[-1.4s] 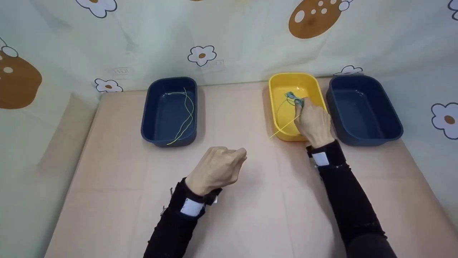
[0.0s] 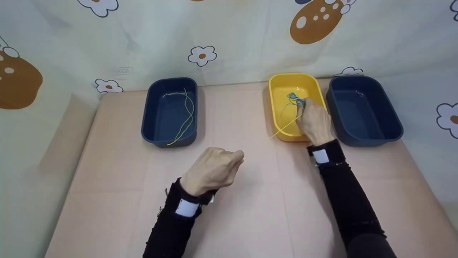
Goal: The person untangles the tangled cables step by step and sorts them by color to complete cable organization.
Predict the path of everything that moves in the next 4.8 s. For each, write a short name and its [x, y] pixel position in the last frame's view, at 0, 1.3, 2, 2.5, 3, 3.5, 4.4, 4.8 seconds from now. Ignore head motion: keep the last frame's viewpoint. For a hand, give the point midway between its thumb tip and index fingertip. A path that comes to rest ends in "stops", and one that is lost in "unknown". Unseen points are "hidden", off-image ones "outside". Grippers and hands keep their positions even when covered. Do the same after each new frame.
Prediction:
tangled green and white cable bundle: [297, 101] [313, 97] [312, 97] [310, 98] [310, 94] [308, 96] [299, 98] [287, 106]
thin yellow cable: [276, 133] [210, 109] [184, 108] [186, 113] stops
left hand: [233, 165] [179, 133] [165, 131] [166, 133] [166, 132] [165, 130] [188, 119] [216, 129]
right hand: [301, 108] [315, 104] [314, 104] [312, 104] [312, 101] [309, 102] [302, 103] [290, 110]

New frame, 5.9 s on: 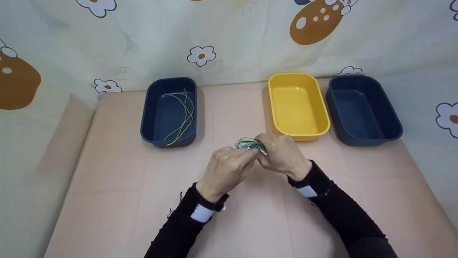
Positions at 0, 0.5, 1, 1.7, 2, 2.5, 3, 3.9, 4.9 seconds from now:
tangled green and white cable bundle: [251, 145] [250, 148] [248, 148] [250, 148] [256, 135] [256, 132] [254, 133] [268, 119] [288, 104]
thin yellow cable: hidden hidden hidden [256, 153] [263, 143] [266, 145] [263, 148] [268, 142] [278, 134]
left hand: [253, 156] [250, 156] [251, 154] [244, 158] [233, 155] [238, 155] [246, 158] [247, 161] [246, 164]
right hand: [255, 148] [253, 153] [252, 155] [251, 152] [257, 140] [259, 134] [259, 135] [273, 124] [291, 109]

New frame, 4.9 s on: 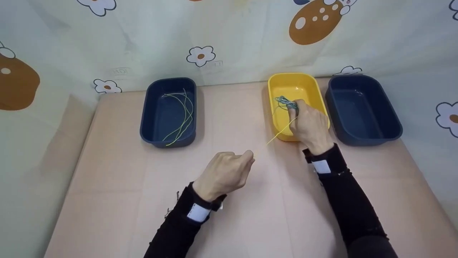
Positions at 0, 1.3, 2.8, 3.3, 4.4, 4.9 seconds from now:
thin yellow cable: [278, 134] [273, 132] [277, 138] [278, 140] [288, 150] [272, 136]
left hand: [245, 165] [233, 160] [242, 176] [242, 182] [245, 177] [230, 167]
right hand: [291, 109] [288, 110] [291, 107] [291, 104] [285, 98] [281, 110]

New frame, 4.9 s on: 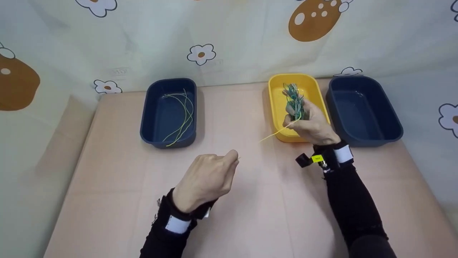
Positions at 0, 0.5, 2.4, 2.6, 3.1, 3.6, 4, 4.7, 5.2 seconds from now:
tangled green and white cable bundle: [295, 104] [299, 106] hidden [346, 93] [341, 92] [335, 92] [326, 94] [313, 97] [303, 104]
thin yellow cable: [273, 135] [272, 134] [258, 178] [249, 162] [221, 111] [173, 87] [170, 103] [181, 116] [186, 118]
left hand: [230, 166] [229, 168] [218, 181] [216, 171] [194, 141] [155, 122] [158, 126] [169, 135] [175, 122]

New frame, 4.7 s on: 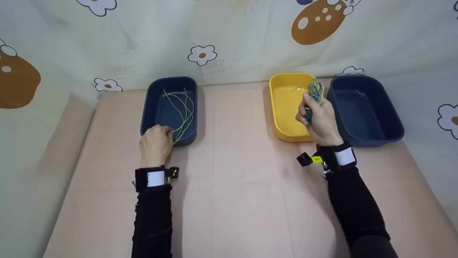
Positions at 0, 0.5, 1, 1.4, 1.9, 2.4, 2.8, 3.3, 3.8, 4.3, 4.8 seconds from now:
tangled green and white cable bundle: [313, 97] [303, 104] [278, 137] [260, 157] [262, 157] [262, 156] [263, 155] [268, 148] [274, 138] [278, 135] [283, 130]
thin yellow cable: hidden hidden hidden [254, 147] [243, 146] [234, 143] [230, 143] [214, 139] [195, 126] [169, 117] [154, 108]
left hand: [169, 134] [175, 121] [232, 135] [248, 148] [240, 151] [231, 147] [228, 142] [213, 135] [192, 123] [165, 118] [148, 111]
right hand: [302, 99] [290, 116] [268, 149] [253, 167] [255, 166] unknown

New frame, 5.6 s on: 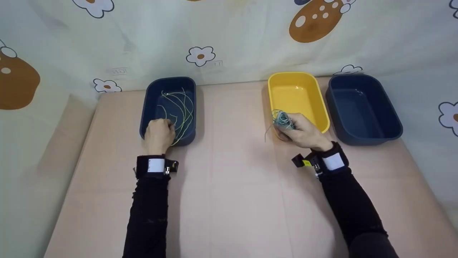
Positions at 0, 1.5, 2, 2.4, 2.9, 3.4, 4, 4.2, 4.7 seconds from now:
tangled green and white cable bundle: hidden [254, 156] [252, 156] [250, 150] [235, 141] [232, 145] [241, 150] stops

